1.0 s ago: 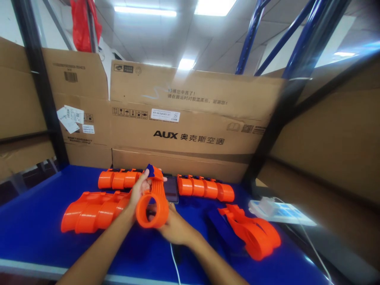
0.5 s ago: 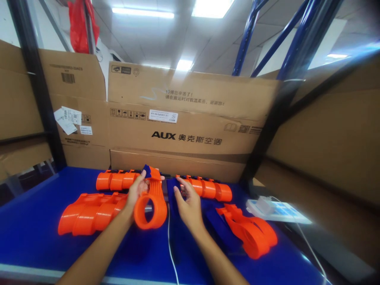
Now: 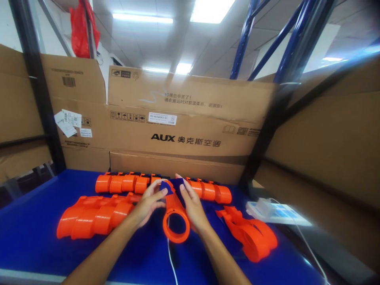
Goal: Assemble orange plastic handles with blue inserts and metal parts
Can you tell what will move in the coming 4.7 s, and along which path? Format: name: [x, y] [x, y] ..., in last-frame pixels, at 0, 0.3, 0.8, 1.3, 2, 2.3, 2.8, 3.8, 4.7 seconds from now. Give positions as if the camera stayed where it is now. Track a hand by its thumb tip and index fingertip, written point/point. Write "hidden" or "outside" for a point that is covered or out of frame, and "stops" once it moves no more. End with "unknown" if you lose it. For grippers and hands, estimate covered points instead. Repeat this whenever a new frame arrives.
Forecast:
orange plastic handle: [175, 212] [174, 209] [172, 204] [167, 195] [166, 187] [165, 187] [178, 194] [83, 188] [81, 187]
blue plastic side plate: [179, 188] [176, 188] [174, 191] [176, 193] [173, 198] [173, 197] [189, 180] hidden hidden
left hand: [168, 189]/[168, 181] [165, 186]/[162, 177] [166, 187]/[161, 176] [164, 190]/[162, 172] [165, 191]/[158, 179] [165, 191]/[158, 180] [175, 206]/[173, 181] [93, 173]/[80, 180] unknown
right hand: [182, 184]/[178, 173] [179, 189]/[177, 177] [175, 193]/[174, 181] [171, 199]/[173, 184] [169, 203]/[173, 182] [169, 203]/[172, 183] [194, 188]/[183, 178] [184, 187]/[169, 192] [185, 188]/[171, 191]

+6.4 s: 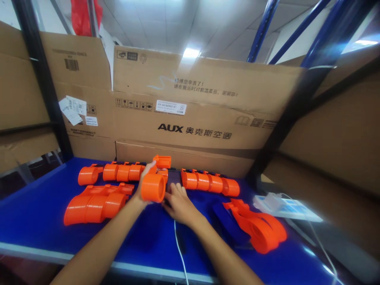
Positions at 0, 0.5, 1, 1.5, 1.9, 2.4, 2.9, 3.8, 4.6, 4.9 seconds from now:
orange plastic handle: hidden [157, 184] [163, 189] [170, 200] [170, 201] [171, 200] [170, 201] [175, 204] [155, 182] [151, 179]
silver metal blade: hidden hidden [183, 182] [194, 173] [195, 173] [193, 173] [191, 175] [180, 173] [158, 157] [154, 155]
right hand: [163, 203]/[162, 199] [169, 200]/[167, 200] [189, 179]/[188, 178] [198, 175]/[198, 169] [200, 175]/[200, 169] [198, 176]/[197, 171] [196, 178]/[195, 173] [192, 180]/[188, 175] [183, 199]/[180, 198] [177, 225]/[174, 212]

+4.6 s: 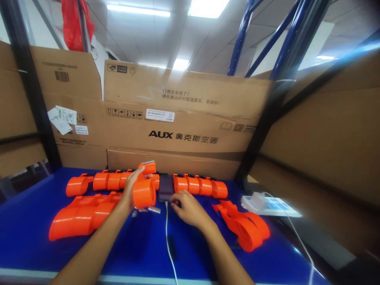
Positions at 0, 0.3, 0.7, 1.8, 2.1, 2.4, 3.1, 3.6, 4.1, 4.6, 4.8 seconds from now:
orange plastic handle: [145, 188] [142, 186] [147, 192] [166, 215] [163, 217] [161, 208] [159, 202] [159, 205] [160, 206] [162, 211] [163, 211]
black blade cover: hidden [171, 214] [174, 215] [170, 184] [169, 185] [164, 179] [159, 175] [161, 176] [162, 177] [165, 181] [165, 180]
right hand: [174, 204]/[171, 203] [167, 231]/[164, 218] [176, 224]/[168, 211] [175, 191]/[173, 181] [174, 193]/[171, 182] [185, 188]/[181, 183] [187, 203]/[186, 198] [187, 205]/[185, 201] [178, 195]/[179, 192] [181, 185]/[180, 177] [181, 187]/[180, 180]

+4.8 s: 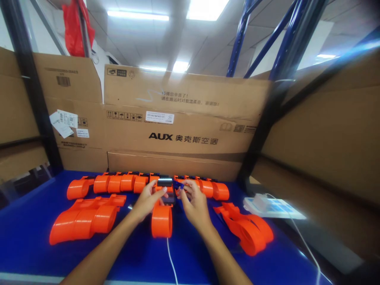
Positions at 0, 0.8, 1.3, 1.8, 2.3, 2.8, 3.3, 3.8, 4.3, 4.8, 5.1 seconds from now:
orange plastic handle: [163, 214] [162, 213] [162, 214] [162, 215] [162, 217] [164, 227] [160, 223] [159, 223] [152, 202] [149, 199] [150, 201]
small blue plastic insert: [179, 185] [177, 190] [174, 191] [173, 192] [175, 189] [175, 197] [170, 193] [169, 193] [148, 173] [138, 170] [142, 172]
left hand: [167, 187]/[165, 183] [168, 188]/[164, 181] [168, 190]/[165, 182] [168, 190]/[166, 185] [168, 190]/[166, 179] [174, 206]/[177, 188] [173, 196]/[175, 191] [172, 197]/[175, 192] [148, 174]/[157, 177] [137, 169]/[149, 172] [140, 170]/[154, 173]
right hand: [181, 189]/[180, 182] [175, 193]/[176, 193] [174, 194]/[176, 199] [174, 195]/[176, 200] [182, 188]/[183, 181] [178, 188]/[177, 181] [174, 189]/[177, 184] [174, 189]/[180, 190] [176, 188]/[170, 189] unknown

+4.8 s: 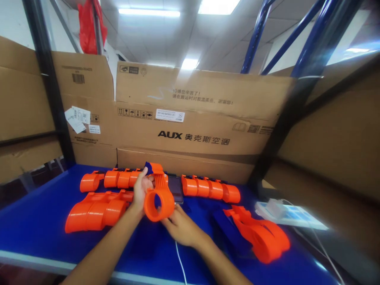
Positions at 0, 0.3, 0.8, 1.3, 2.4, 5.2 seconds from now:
orange plastic handle: [159, 196] [160, 199] [179, 206] [180, 204] [170, 187] [84, 181]
small blue plastic insert: [148, 168] [152, 170] [163, 179] [169, 181] hidden hidden
blue plastic side plate: hidden hidden [187, 187] [183, 185] [183, 196] hidden
left hand: [148, 166]/[159, 169] [150, 168]/[164, 171] [165, 179]/[169, 176] [170, 182]/[168, 176] [173, 190]/[169, 172] [91, 174]/[84, 173]

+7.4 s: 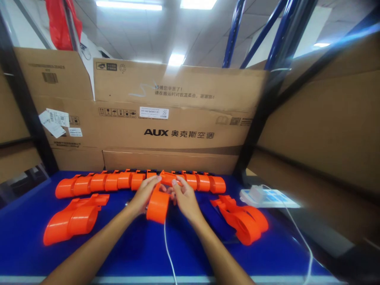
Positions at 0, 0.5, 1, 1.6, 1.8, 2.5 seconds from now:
orange plastic handle: [160, 200] [136, 190] [150, 201] [157, 208] stops
silver metal blade: hidden [151, 209] [173, 178] stops
left hand: [160, 176]/[163, 185] [136, 166]/[144, 175] [150, 178]/[152, 174] [156, 181]/[156, 176] stops
right hand: [173, 181]/[171, 176] [156, 209]/[158, 211] [176, 181]/[176, 184] stops

